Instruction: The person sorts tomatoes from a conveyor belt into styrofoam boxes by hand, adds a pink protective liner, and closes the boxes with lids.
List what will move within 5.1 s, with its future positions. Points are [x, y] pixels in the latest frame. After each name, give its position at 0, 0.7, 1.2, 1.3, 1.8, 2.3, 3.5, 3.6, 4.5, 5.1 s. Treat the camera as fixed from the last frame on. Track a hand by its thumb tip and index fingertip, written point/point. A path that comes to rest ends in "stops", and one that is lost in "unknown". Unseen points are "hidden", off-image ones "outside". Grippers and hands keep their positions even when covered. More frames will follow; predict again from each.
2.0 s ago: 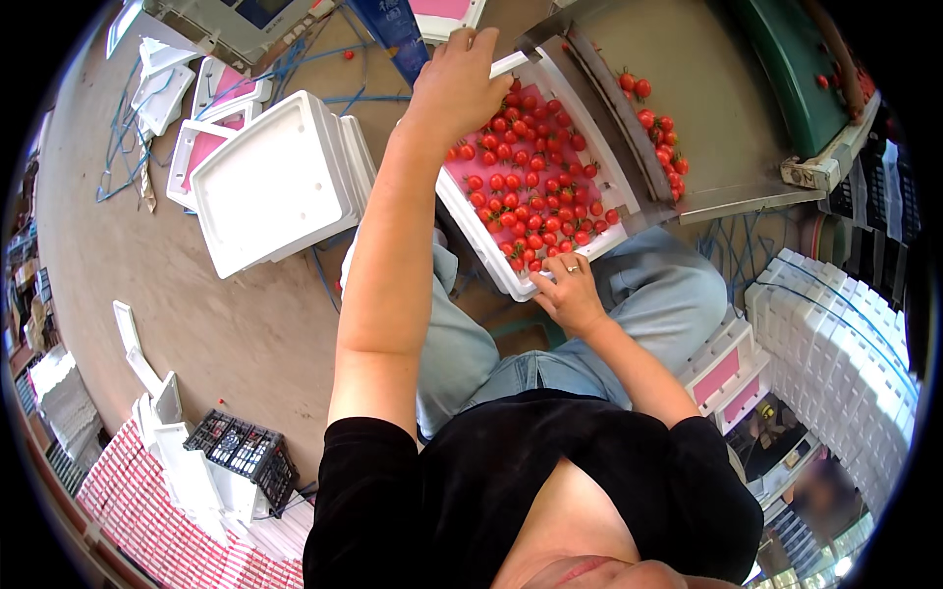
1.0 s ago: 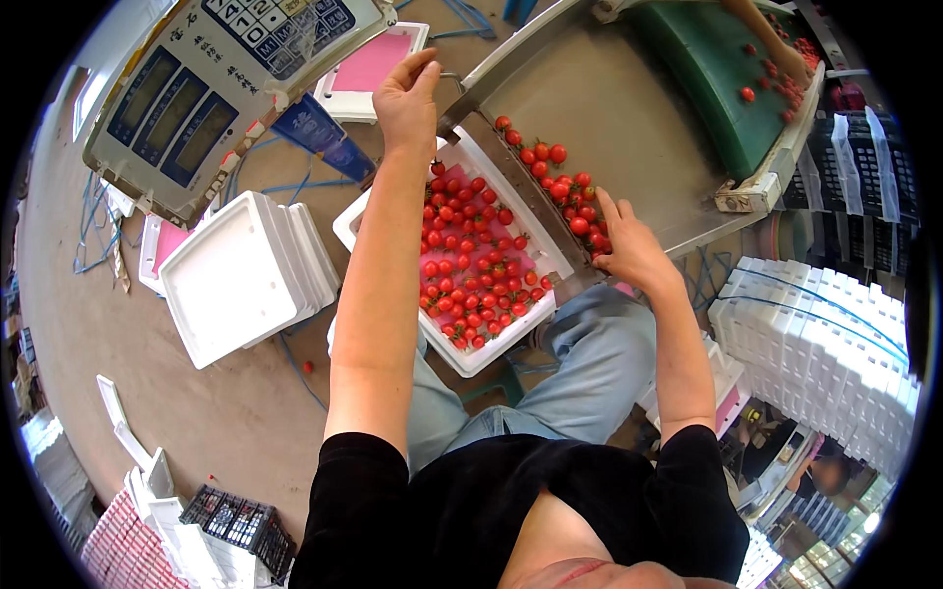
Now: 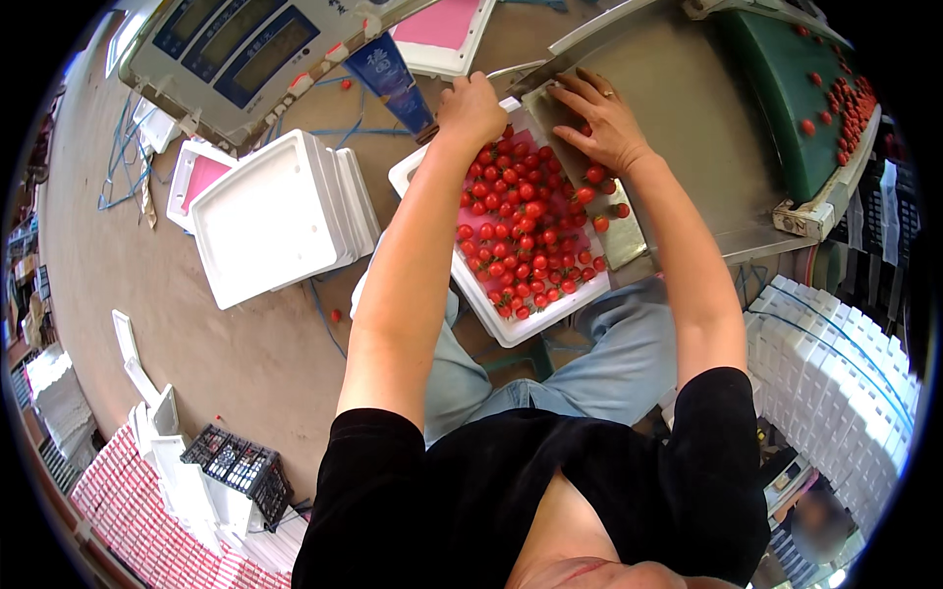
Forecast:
left hand: [494, 112]/[477, 86] [506, 81]/[490, 57] [519, 73]/[525, 57] [509, 97]/[515, 84] [505, 273]/[502, 259] [494, 203]/[510, 171] [473, 178]/[484, 175] [484, 180]/[492, 178] [479, 191]/[481, 179] [490, 231]/[486, 216]
right hand: [562, 123]/[551, 87] [519, 277]/[516, 268] [493, 277]/[498, 221] [480, 291]/[479, 235] [527, 291]/[521, 257] [510, 295]/[512, 273] [512, 322]/[507, 305] [512, 323]/[508, 307] [497, 319]/[496, 306] [499, 317]/[497, 304]

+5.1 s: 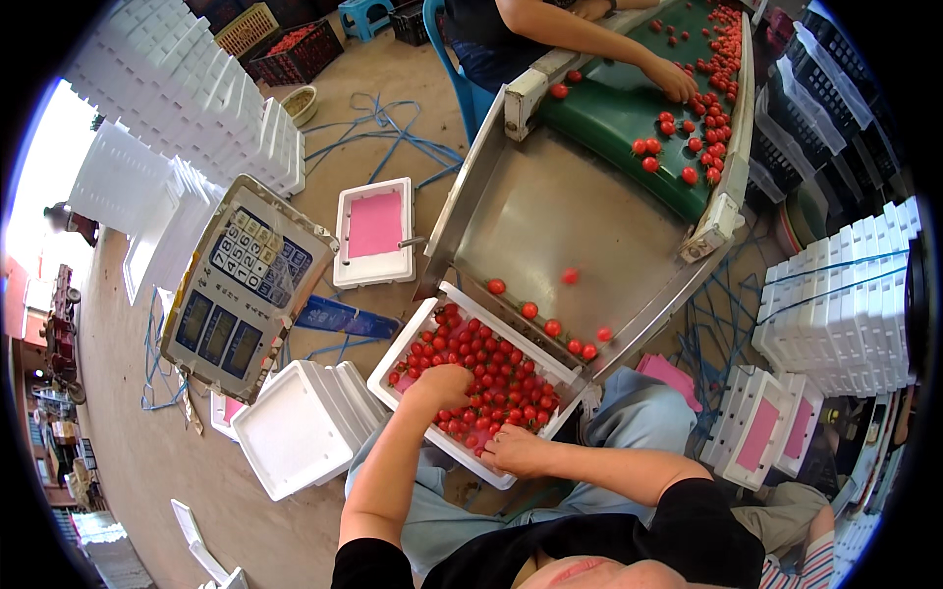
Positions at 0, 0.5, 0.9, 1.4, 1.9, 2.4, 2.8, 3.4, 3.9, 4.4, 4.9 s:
metal chute gate with lever handle: [514, 321] [514, 321] [514, 321] [514, 321] [514, 321] [514, 321] [514, 321] [500, 312] [495, 320] [525, 315] [512, 318]
left hand: [465, 402]/[459, 391] [464, 387]/[458, 381] [425, 361]/[419, 355] [401, 361]/[384, 349] [413, 354]/[404, 345] [459, 422]/[464, 418] [422, 274]/[398, 242] [416, 256]/[403, 231] [403, 307]/[403, 303] [420, 308]/[412, 301] [406, 264]/[404, 256]
right hand: [497, 467]/[493, 457] [502, 445]/[498, 429] [502, 459]/[500, 449] [515, 477]/[512, 471] [492, 460]/[485, 444] [508, 459]/[494, 440] [506, 474]/[494, 467] [547, 375]/[531, 350] [561, 375]/[535, 333] [468, 303]/[451, 279] [463, 458]/[457, 451]

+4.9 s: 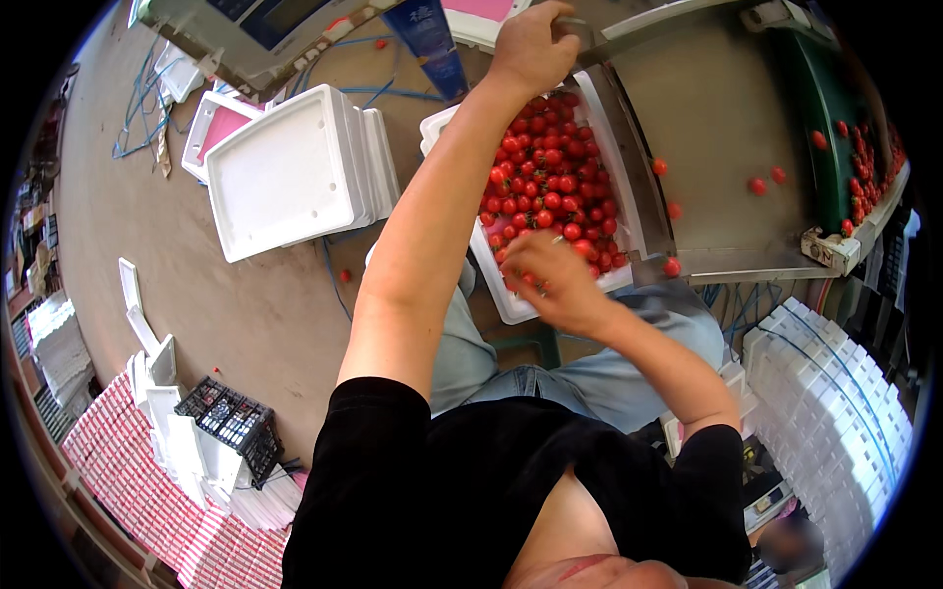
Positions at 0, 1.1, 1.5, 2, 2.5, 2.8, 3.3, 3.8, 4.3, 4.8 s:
left hand: [570, 31]/[568, 22] [546, 257]/[549, 219] [536, 264]/[554, 247] [497, 168]/[499, 140] [502, 215]/[515, 194] [502, 195]/[519, 177] [481, 137]/[494, 117] [661, 108]/[653, 76] [680, 131]/[657, 107] [715, 133]/[702, 122]
right hand: [514, 281]/[512, 269] [495, 355]/[498, 349] [558, 356]/[557, 351] [634, 225]/[638, 222] [617, 214]/[617, 215] [635, 233]/[630, 230] [581, 291]/[597, 258] [683, 235]/[702, 171] [665, 182]/[695, 141] [722, 149]/[708, 124]

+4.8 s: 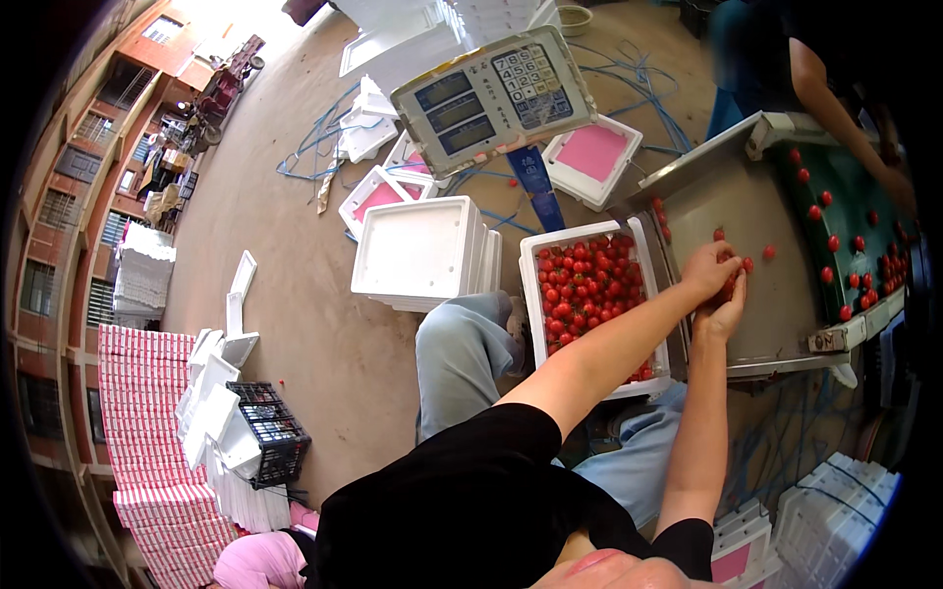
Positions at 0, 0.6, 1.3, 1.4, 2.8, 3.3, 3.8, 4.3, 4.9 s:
left hand: [737, 261]/[730, 255] [599, 256]/[603, 253] [702, 224]/[688, 200] [703, 227]/[687, 204] [603, 268]/[602, 267] [560, 267]/[556, 262] [628, 285]/[623, 258] [665, 308]/[674, 288] [749, 273]/[740, 269]
right hand: [745, 275]/[735, 256] [647, 271]/[642, 261] [708, 336]/[721, 290] [707, 333]/[719, 289] [659, 274]/[652, 268] [675, 261]/[666, 256] [673, 268]/[673, 259] [713, 352]/[733, 301] [726, 301]/[744, 267]

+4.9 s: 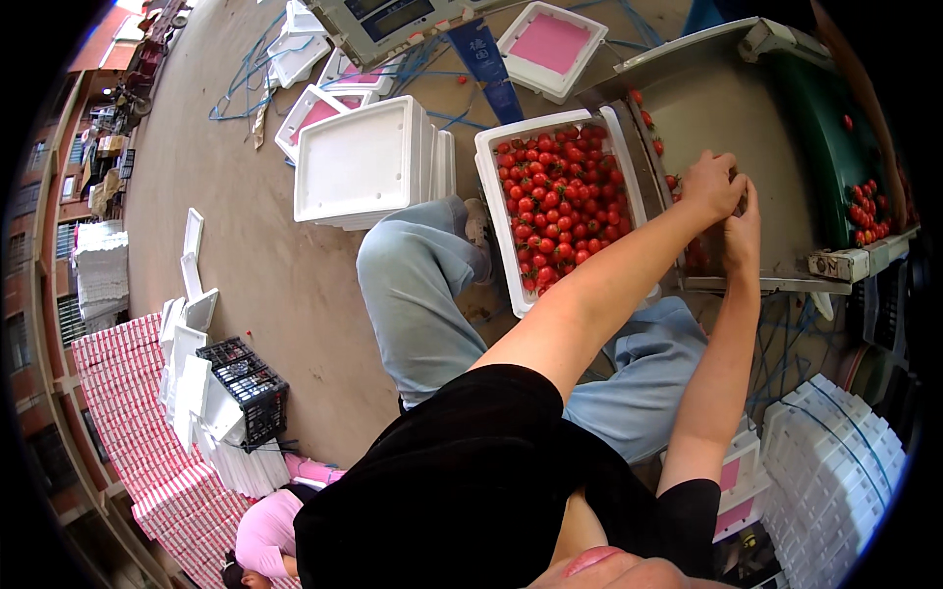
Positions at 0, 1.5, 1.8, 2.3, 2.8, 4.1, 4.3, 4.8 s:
left hand: [745, 180]/[733, 174] [599, 199]/[596, 166] [584, 253]/[592, 227] [563, 252]/[562, 222] [567, 270]/[569, 243] [557, 271]/[558, 247] [555, 271]/[556, 247] [597, 234]/[596, 198]
right hand: [719, 206]/[738, 173] [667, 165]/[668, 150] [686, 174]/[694, 156] [694, 226]/[697, 186] [698, 218]/[691, 188] [639, 190]/[613, 161] [642, 185]/[620, 156] [712, 160]/[715, 139]

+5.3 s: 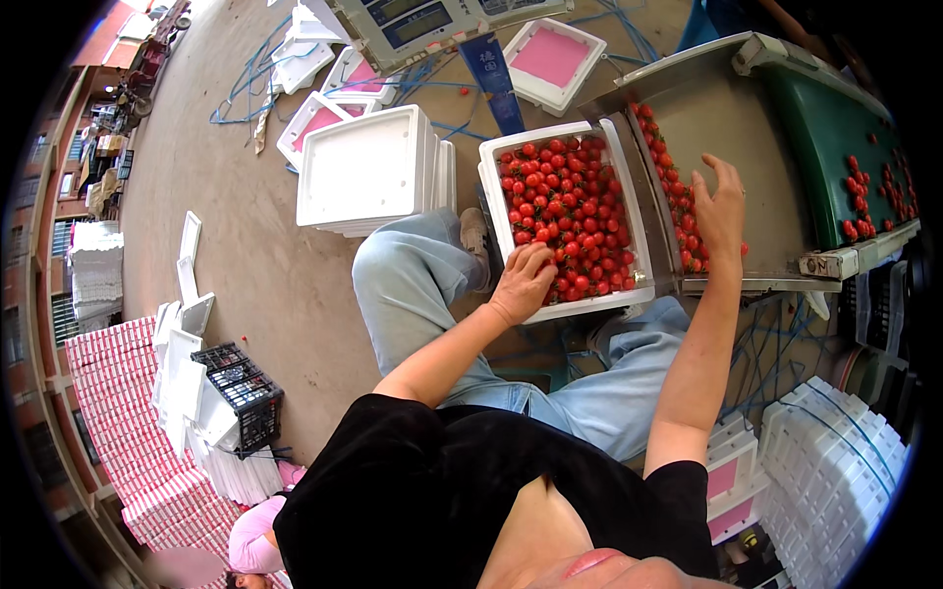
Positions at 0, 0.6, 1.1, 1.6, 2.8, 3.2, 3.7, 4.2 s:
pink liner sheet: hidden hidden hidden hidden [665, 381] [668, 378] [730, 403] [569, 226]
left hand: [554, 276]/[557, 265] [552, 178]/[546, 158] [584, 280]/[591, 247] [578, 280]/[580, 245] [652, 421]/[679, 407] [658, 413]/[683, 404] [604, 344]/[615, 304] [440, 188]/[411, 172]
right hand: [699, 173]/[708, 155] [700, 178]/[708, 162] [704, 179]/[711, 163] [706, 180]/[712, 165] [640, 361]/[645, 367] [652, 366]/[653, 369] [747, 428]/[754, 406] [545, 239]/[552, 229]

